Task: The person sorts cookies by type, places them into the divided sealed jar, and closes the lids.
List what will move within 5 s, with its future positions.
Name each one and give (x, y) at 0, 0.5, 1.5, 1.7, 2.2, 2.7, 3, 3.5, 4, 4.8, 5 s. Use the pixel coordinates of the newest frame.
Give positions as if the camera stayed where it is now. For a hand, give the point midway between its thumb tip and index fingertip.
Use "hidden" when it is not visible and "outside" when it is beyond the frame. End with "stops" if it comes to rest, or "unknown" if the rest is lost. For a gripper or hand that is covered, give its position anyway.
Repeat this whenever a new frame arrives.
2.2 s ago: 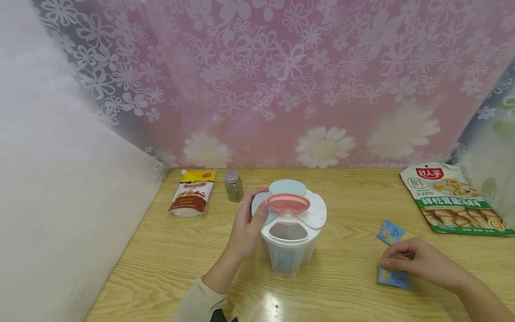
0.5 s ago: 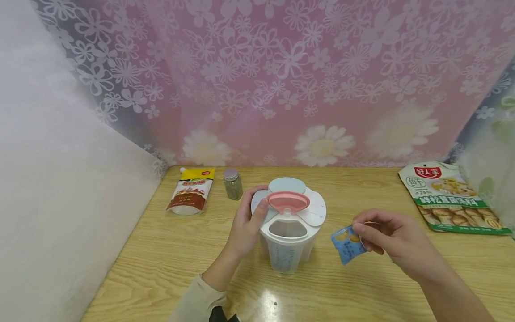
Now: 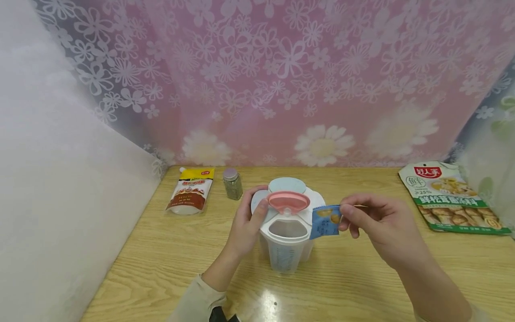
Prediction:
small blue cookie packet: (326, 221) (291, 218) hidden hidden hidden hidden hidden hidden hidden hidden hidden
right hand: (347, 209) (318, 215) (315, 223) (320, 225) (337, 234) (357, 235) (369, 237) (389, 238) (405, 241) (416, 251) (417, 252)

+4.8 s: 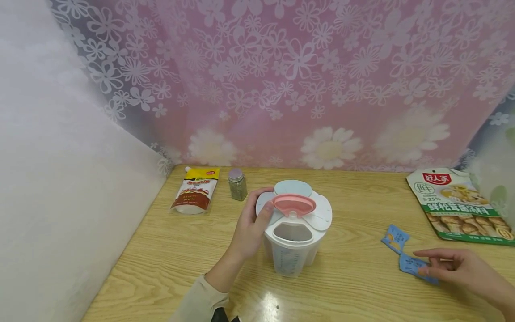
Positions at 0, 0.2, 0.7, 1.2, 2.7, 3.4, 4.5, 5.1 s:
small blue cookie packet: (418, 268) (421, 269) (423, 268) (421, 268) (397, 253) (379, 249) (333, 219) (299, 233)
right hand: (423, 259) (424, 260) (423, 262) (422, 258) (407, 247) (392, 241) (356, 219) (316, 233)

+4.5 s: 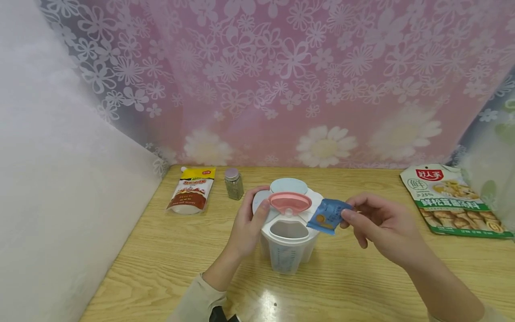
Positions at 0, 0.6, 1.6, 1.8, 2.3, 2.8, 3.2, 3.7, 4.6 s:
small blue cookie packet: (328, 216) (295, 230) (285, 231) stops
right hand: (350, 215) (312, 230) (357, 224) (367, 224) (385, 228) (389, 233) (396, 233) (398, 231) (402, 231)

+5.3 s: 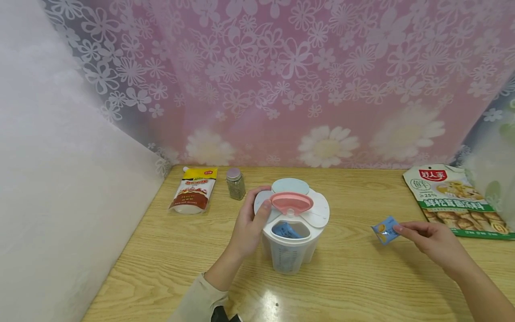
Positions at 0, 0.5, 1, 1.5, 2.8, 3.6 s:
small blue cookie packet: (387, 230) (381, 229) (373, 226) (356, 222) hidden hidden
pink flip lid of the divided jar: (291, 202) (291, 202) (291, 202) (291, 202) (291, 202) (290, 226)
right hand: (399, 227) (396, 227) (388, 223) (375, 217) (316, 213) (311, 209)

